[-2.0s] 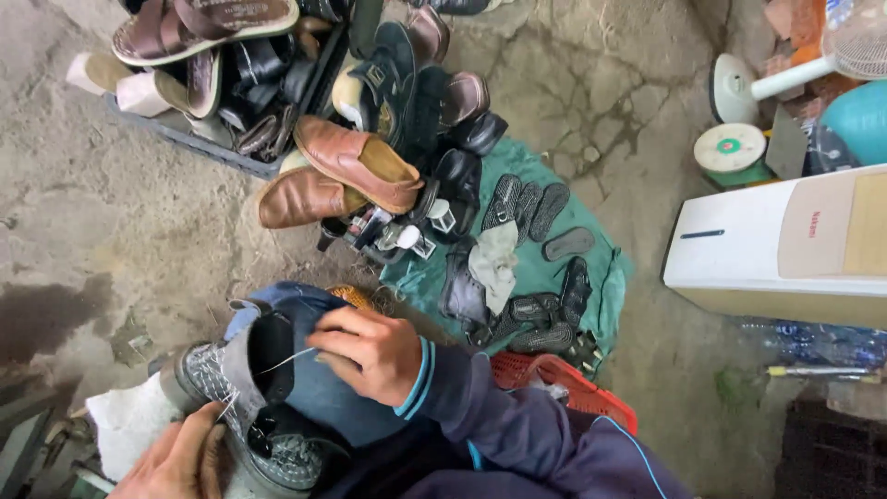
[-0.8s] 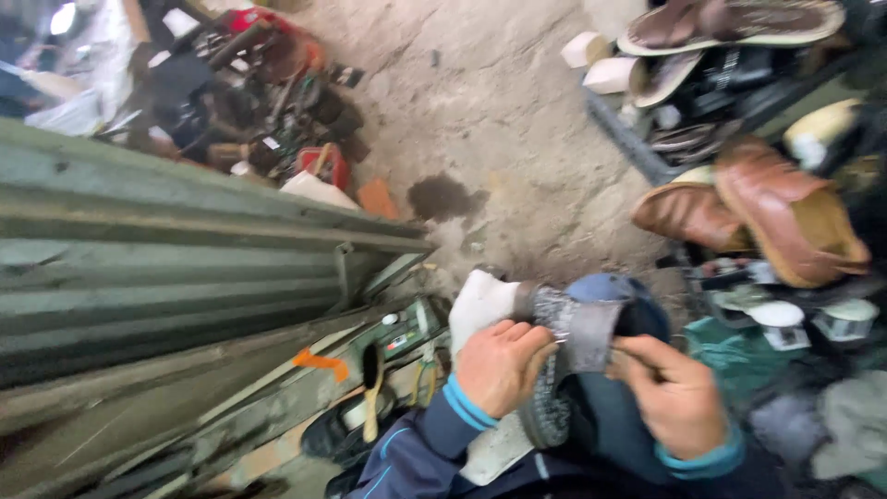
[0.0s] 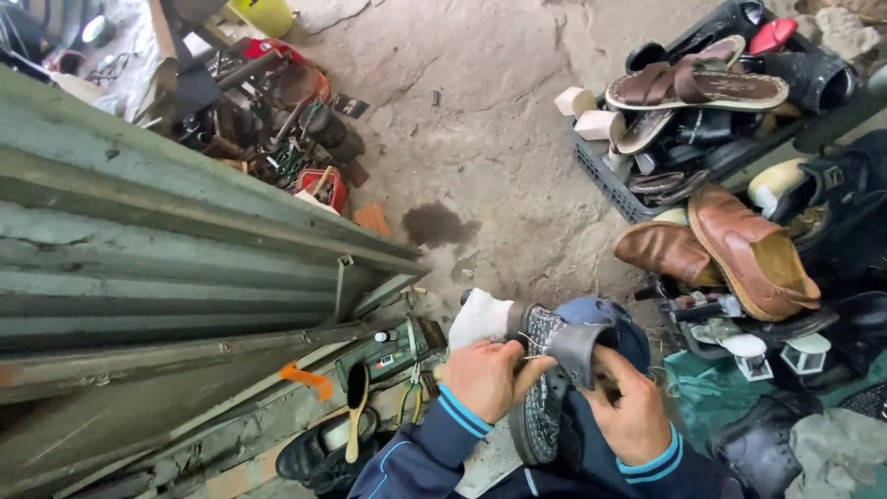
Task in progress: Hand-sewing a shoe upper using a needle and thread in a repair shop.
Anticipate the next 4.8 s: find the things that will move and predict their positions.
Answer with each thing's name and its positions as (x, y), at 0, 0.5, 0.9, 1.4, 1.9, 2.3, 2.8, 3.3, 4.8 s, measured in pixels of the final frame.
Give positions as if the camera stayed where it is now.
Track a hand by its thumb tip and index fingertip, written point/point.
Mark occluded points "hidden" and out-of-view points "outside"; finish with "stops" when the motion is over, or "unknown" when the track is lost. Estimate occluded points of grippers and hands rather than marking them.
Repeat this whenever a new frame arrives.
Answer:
grey boot with white stitching: (554, 367) (547, 367) (544, 374) (560, 367) (569, 362) (565, 347) (575, 353) (566, 344) (568, 353)
sewing awl needle: (524, 358) (518, 374) (514, 386) (490, 402) (522, 370) (550, 390) (568, 355) (543, 357) (537, 376)
white sewing thread: (538, 344) (534, 356) (531, 366) (527, 369) (558, 338) (575, 381) (589, 353) (567, 341) (567, 362)
left hand: (554, 361)/(507, 378) (516, 387)/(525, 356) (505, 399)/(523, 395) (475, 420)/(489, 397) (536, 367)/(538, 353) (556, 391)/(555, 387) (550, 338)/(567, 332) (558, 364)/(551, 360) (556, 373)/(557, 374)
right hand: (582, 377)/(577, 347) (555, 341)/(561, 329) (556, 346)/(558, 334) (609, 402)/(610, 409) (598, 381)/(613, 361) (593, 335)/(595, 381) (587, 327)/(592, 378) (580, 349)/(593, 387) (626, 399)/(630, 411)

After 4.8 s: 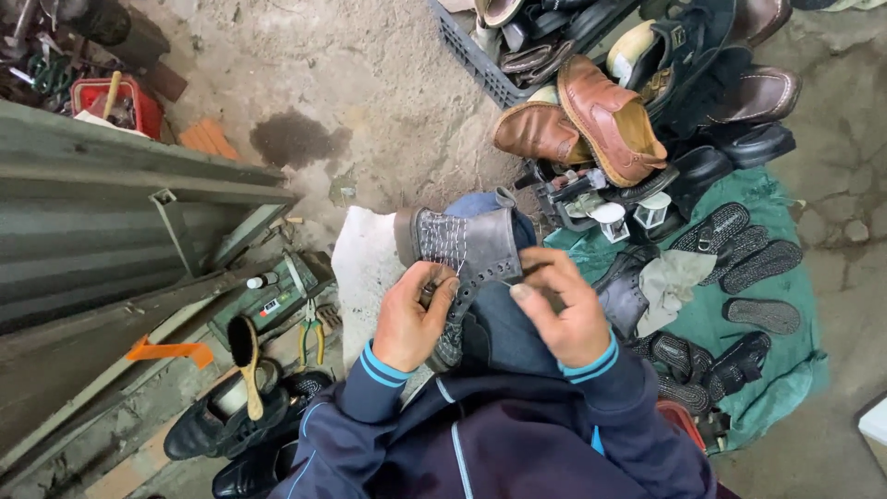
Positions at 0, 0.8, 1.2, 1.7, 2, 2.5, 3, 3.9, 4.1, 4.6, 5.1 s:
grey boot with white stitching: (460, 256) (460, 260) (457, 257) (462, 259) (457, 261) (457, 262) (455, 258) (449, 281) (453, 274) (456, 270) (462, 265)
sewing awl needle: (432, 287) (437, 291) (430, 293) (441, 287) (444, 284) (448, 279) (446, 278) (443, 276) (448, 275) (452, 272) (455, 273)
white sewing thread: (460, 266) (515, 278) (458, 266) (453, 270) (455, 265) (456, 264) (455, 262) (451, 257) (454, 255) (479, 274) (461, 253)
left hand: (451, 279)/(452, 281) (453, 284)/(453, 287) (446, 286)/(448, 287) (429, 328)/(430, 286) (424, 319)/(440, 290) (426, 309)/(445, 285) (431, 305)/(459, 271) (426, 287)/(437, 276) (424, 287)/(438, 275) (430, 284)/(440, 281) (450, 274)/(444, 276)
right hand: (520, 288)/(525, 297) (488, 292)/(493, 312) (479, 279)/(482, 282) (486, 267)/(484, 298) (473, 277)/(469, 292) (472, 275)/(467, 298) (469, 268)/(467, 292) (557, 265)/(563, 245) (494, 278)/(497, 268) (528, 281)/(517, 280) (490, 278)/(483, 280)

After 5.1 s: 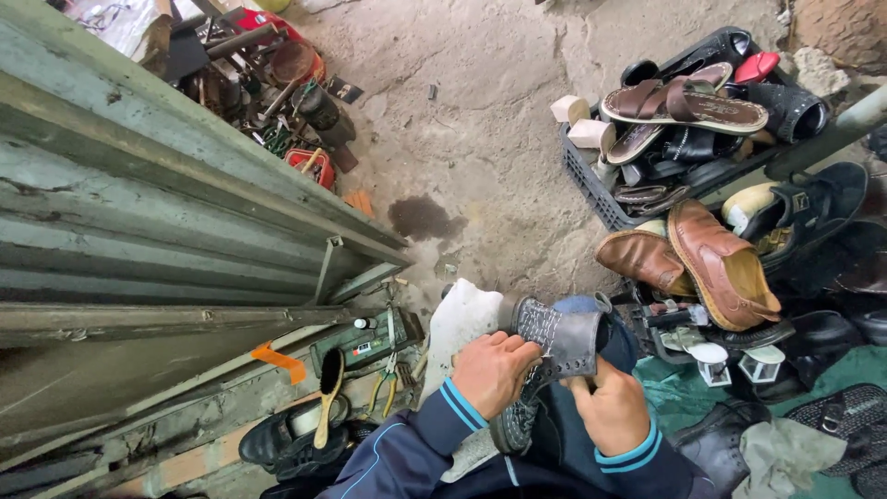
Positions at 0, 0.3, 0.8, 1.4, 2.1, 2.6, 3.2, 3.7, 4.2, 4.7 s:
sewing awl needle: (543, 359) (535, 357) (522, 355) (518, 408) (504, 370) (524, 371) (557, 330) (525, 353) (533, 352) (533, 351)
white sewing thread: (552, 344) (549, 351) (545, 363) (540, 379) (600, 387) (550, 355) (572, 322) (549, 341) (555, 336) (555, 331)
left hand: (539, 358)/(532, 359) (541, 359)/(517, 368) (526, 356)/(498, 373) (509, 412)/(513, 438) (499, 386)/(510, 387) (542, 374)/(539, 370) (557, 344)/(552, 343) (542, 351)/(541, 347) (548, 349)/(554, 343) (548, 347)/(547, 349)
right hand: (574, 377)/(566, 377) (569, 380)/(570, 358) (537, 368)/(544, 350) (557, 345)/(564, 352) (636, 419)/(638, 405) (572, 344)/(571, 382) stops

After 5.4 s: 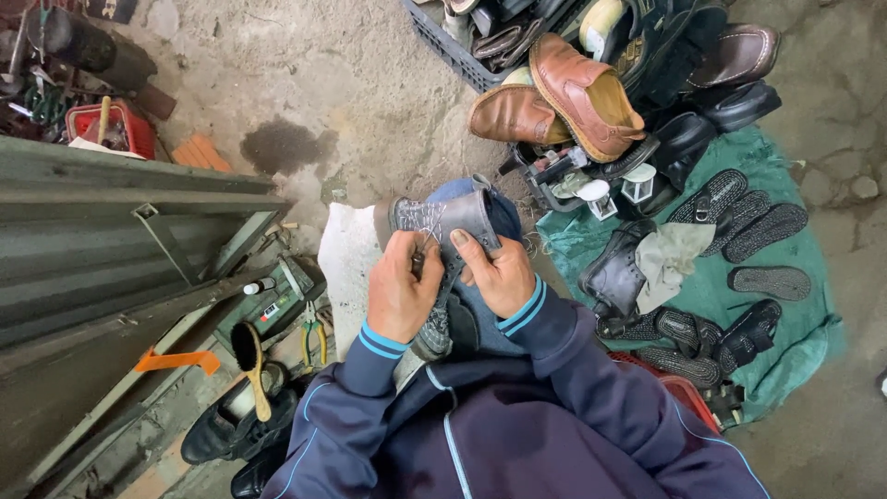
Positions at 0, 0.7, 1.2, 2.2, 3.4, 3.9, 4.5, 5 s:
grey boot with white stitching: (443, 243) (437, 243) (437, 246) (460, 260) (469, 268) (444, 267) (459, 287) (450, 282)
sewing awl needle: (419, 259) (416, 275) (424, 295) hidden hidden hidden hidden hidden
white sewing thread: (434, 230) (438, 257) (447, 267) hidden hidden hidden hidden (456, 295)
small lighter with red button: (268, 313) (268, 313) (268, 313) (268, 313) (296, 324) (316, 345) (401, 341) (393, 336)
left hand: (431, 248)/(428, 253) (430, 267)/(434, 270) (443, 286)/(436, 299) (327, 302)/(340, 289) (290, 326)/(303, 332) (352, 333)/(350, 330) (429, 319)/(437, 302) (404, 331)/(412, 302)
right hand: (457, 234)/(463, 278) (456, 233)/(466, 276) (458, 229)/(466, 266) (549, 302)/(548, 294) (479, 272)/(484, 288) (456, 267)/(456, 281) (472, 304)/(481, 314) (462, 274)/(460, 277)

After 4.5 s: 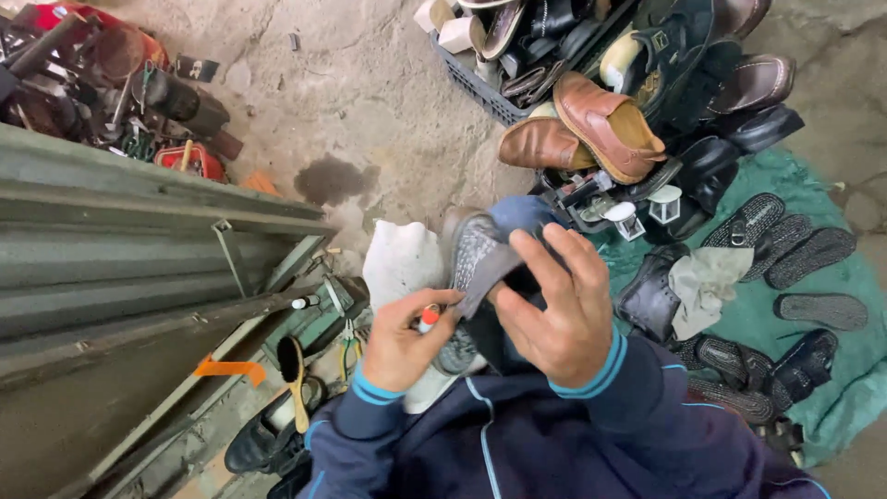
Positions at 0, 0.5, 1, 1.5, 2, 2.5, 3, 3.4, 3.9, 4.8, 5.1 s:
grey boot with white stitching: (482, 284) (473, 277) (485, 267) (482, 265) (482, 262) (480, 259) (478, 258) (478, 258) (474, 270) (492, 275) (499, 272)
small lighter with red button: (428, 319) (423, 312) (447, 303) (464, 278) (463, 277) (463, 280) (463, 277) (461, 278) (421, 296) (413, 266) (416, 268)
left hand: (454, 310)/(461, 293) (432, 316)/(439, 292) (462, 305)/(468, 285) (448, 277)/(466, 282) (448, 280)/(464, 305) (449, 274)/(460, 303) (446, 275)/(453, 300) (438, 275)/(455, 299) (441, 287)/(444, 290) (448, 259)/(431, 283) (453, 259)/(440, 278)
right hand: (489, 280)/(498, 290) (481, 257)/(479, 262) (488, 266)/(487, 266) (486, 277)/(482, 274) (488, 277)/(484, 275) (487, 278)/(483, 276) (484, 279)/(480, 278) (486, 278)/(482, 280) (487, 276)/(484, 276) (597, 235)/(595, 222) (591, 228)/(561, 230)

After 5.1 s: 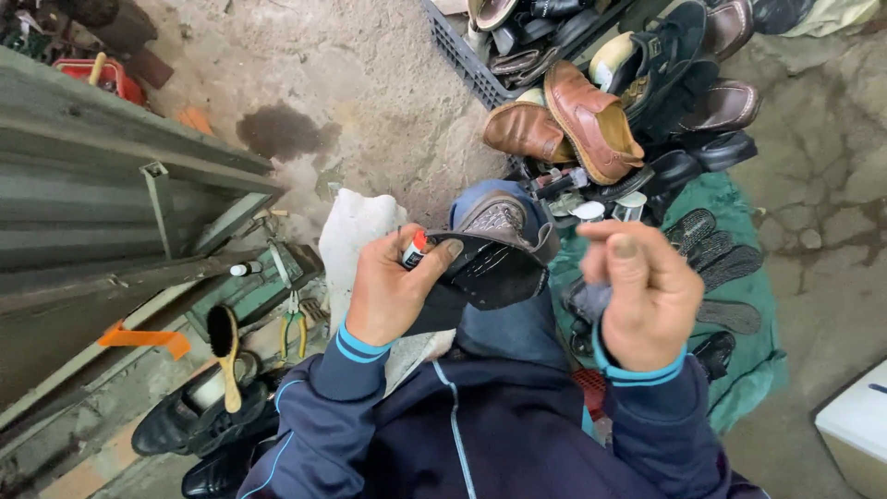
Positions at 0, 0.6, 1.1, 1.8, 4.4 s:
small lighter with red button: (414, 251) (433, 241) (437, 287) (473, 272) (249, 294)
left hand: (451, 243)/(435, 263) (468, 237)/(450, 220) (459, 259)/(469, 280) (452, 260)/(461, 295) (253, 309)/(250, 309)
right hand: (623, 232)/(584, 229) (530, 217)/(516, 218) (525, 218)/(511, 224) (523, 221)/(511, 232) (565, 236)/(561, 243)

